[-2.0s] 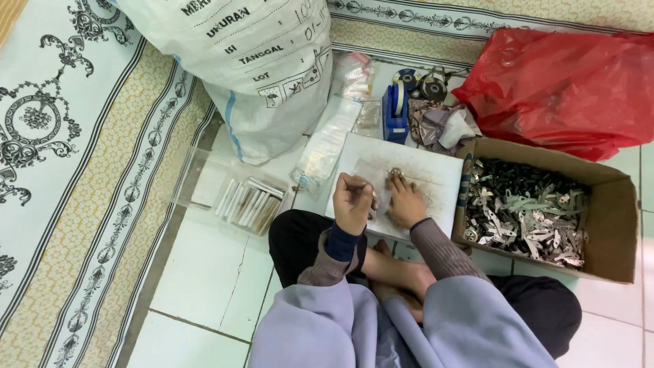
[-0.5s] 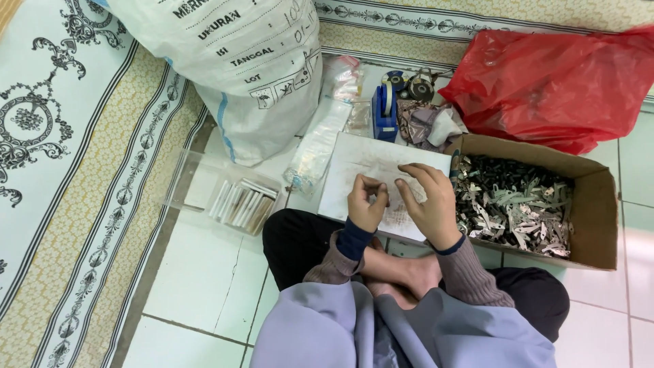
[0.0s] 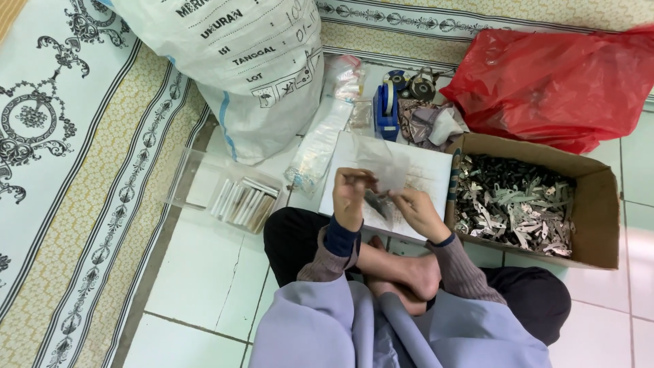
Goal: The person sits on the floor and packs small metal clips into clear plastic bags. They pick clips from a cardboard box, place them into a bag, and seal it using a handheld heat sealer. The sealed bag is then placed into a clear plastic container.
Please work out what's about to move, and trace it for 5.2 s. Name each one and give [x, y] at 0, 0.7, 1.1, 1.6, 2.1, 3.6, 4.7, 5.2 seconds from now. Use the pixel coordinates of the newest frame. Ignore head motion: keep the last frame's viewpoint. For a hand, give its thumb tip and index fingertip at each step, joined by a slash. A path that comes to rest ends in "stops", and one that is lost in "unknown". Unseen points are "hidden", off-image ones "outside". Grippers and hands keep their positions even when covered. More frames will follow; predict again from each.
clear plastic bag of metal parts: [379, 194] [389, 190] [397, 194] [398, 195] [407, 204] [401, 204] [401, 207] [407, 199]
left hand: [360, 180]/[363, 175] [378, 191]/[374, 188] [391, 187]/[390, 182] [383, 189]/[379, 178] [398, 213]/[399, 198] [392, 194]/[394, 206] [392, 197]/[398, 203] [406, 199]/[409, 200]
right hand: [390, 192]/[382, 193] [401, 193]/[394, 175] [402, 191]/[409, 207] [407, 192]/[406, 206] [413, 198]/[428, 213] [414, 197]/[403, 192] [412, 217]/[404, 203] [425, 198]/[421, 181]

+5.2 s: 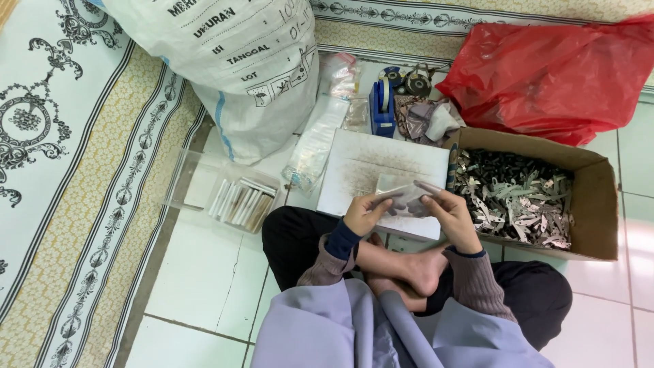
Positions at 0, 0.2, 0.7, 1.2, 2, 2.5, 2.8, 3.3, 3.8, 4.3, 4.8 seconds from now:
left hand: [401, 200]/[404, 201] [399, 186]/[401, 194] [393, 180]/[397, 174] [380, 186]/[385, 182] [377, 181]/[382, 177] [384, 192]/[382, 192] [379, 186]/[380, 178] [375, 189]/[380, 194] [384, 195]/[377, 199] [382, 195]/[382, 191] [391, 202]/[386, 202]
right hand: [420, 198]/[416, 182] [418, 188]/[413, 176] [425, 188]/[423, 179] [430, 184]/[420, 187] [424, 184]/[419, 184] [422, 194]/[412, 193] [420, 187]/[414, 173] [419, 192]/[411, 196] [406, 197]/[409, 202] [411, 196]/[408, 195] [412, 205]/[407, 201]

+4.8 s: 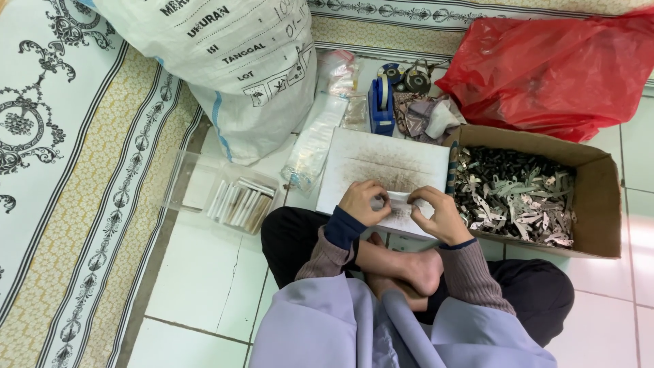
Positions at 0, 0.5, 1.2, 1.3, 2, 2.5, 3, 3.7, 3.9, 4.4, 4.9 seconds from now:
left hand: [391, 202]/[386, 202] [382, 197]/[383, 190] [380, 197]/[386, 192] [378, 192]/[388, 183] [379, 201]/[381, 200] [377, 202]/[384, 201] [378, 201]/[378, 198] [386, 206]/[379, 207] [385, 204]/[375, 204] [378, 202]/[378, 193] [381, 191]/[382, 187]
right hand: [413, 205]/[407, 200] [414, 200]/[409, 196] [414, 202]/[402, 202] [416, 200]/[404, 198] [403, 208]/[398, 207] [405, 204]/[402, 191] [400, 210]/[401, 209] [402, 209]/[393, 202] [401, 208]/[395, 200] [399, 208]/[398, 199] [409, 202]/[410, 193]

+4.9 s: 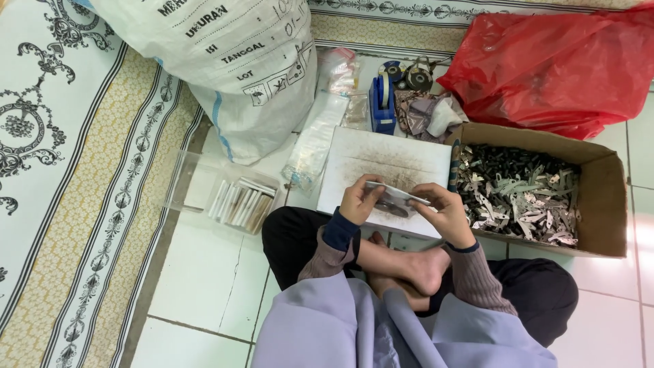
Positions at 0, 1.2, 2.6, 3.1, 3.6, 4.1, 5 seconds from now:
clear plastic bag of metal parts: [393, 200] [395, 206] [397, 208] [399, 205] [395, 203] [376, 180] [364, 166]
left hand: [382, 189]/[383, 185] [393, 199]/[398, 176] [389, 194]/[393, 198] [394, 193]/[393, 192] [390, 194]/[389, 192] [367, 172]/[365, 172] [355, 161]/[355, 160]
right hand: [411, 201]/[411, 191] [418, 192]/[409, 198] [419, 193]/[408, 195] [424, 196]/[412, 184] [411, 195]/[409, 192] [408, 172]/[403, 165] [385, 112]/[389, 115]

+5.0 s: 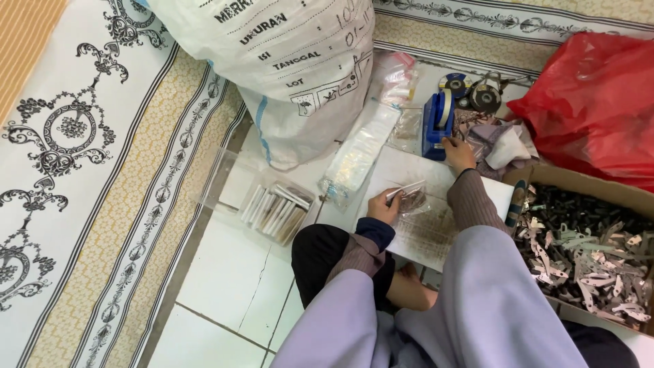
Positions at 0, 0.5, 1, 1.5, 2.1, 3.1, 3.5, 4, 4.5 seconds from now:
clear plastic bag of metal parts: [410, 198] [412, 196] [411, 193] [412, 192] [413, 193] [413, 195] [412, 196] [413, 196] [436, 254]
left hand: [401, 192]/[401, 190] [403, 190]/[403, 188] [401, 186]/[403, 184] [402, 184]/[403, 183] [403, 186]/[403, 185] [403, 188]/[403, 186] [402, 189]/[402, 187] [404, 190]/[403, 188] [428, 238]/[427, 237]
right hand: [442, 137]/[446, 138] [451, 133]/[454, 135] [455, 142]/[459, 145] [452, 138]/[452, 140] [455, 139]/[456, 140] [448, 158]/[455, 159] [467, 156]/[472, 159] [484, 182]/[484, 174] [453, 258]/[462, 233]

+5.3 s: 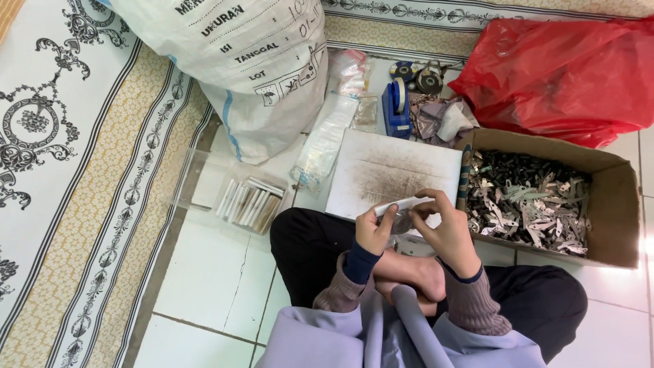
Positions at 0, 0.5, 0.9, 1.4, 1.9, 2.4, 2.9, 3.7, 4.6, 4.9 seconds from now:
clear plastic bag of metal parts: [403, 216] [408, 218] [410, 220] [414, 222] [412, 226] [413, 229] [409, 227] [377, 224] [271, 170] [261, 178]
left hand: [394, 207]/[396, 211] [404, 211]/[406, 214] [396, 209]/[400, 220] [421, 224]/[405, 219] [425, 227]/[415, 221] [425, 229]/[417, 222] [427, 233]/[416, 227] [380, 224]/[373, 222] [272, 189]/[265, 182] [267, 187]/[258, 182]
right hand: [412, 213]/[416, 194] [413, 216]/[424, 202] [413, 223]/[430, 184] [416, 213]/[414, 210] [423, 210]/[423, 210] [422, 224]/[420, 219] [424, 224]/[424, 223] [390, 226]/[381, 220] [275, 170]/[273, 169] [265, 179]/[263, 171]

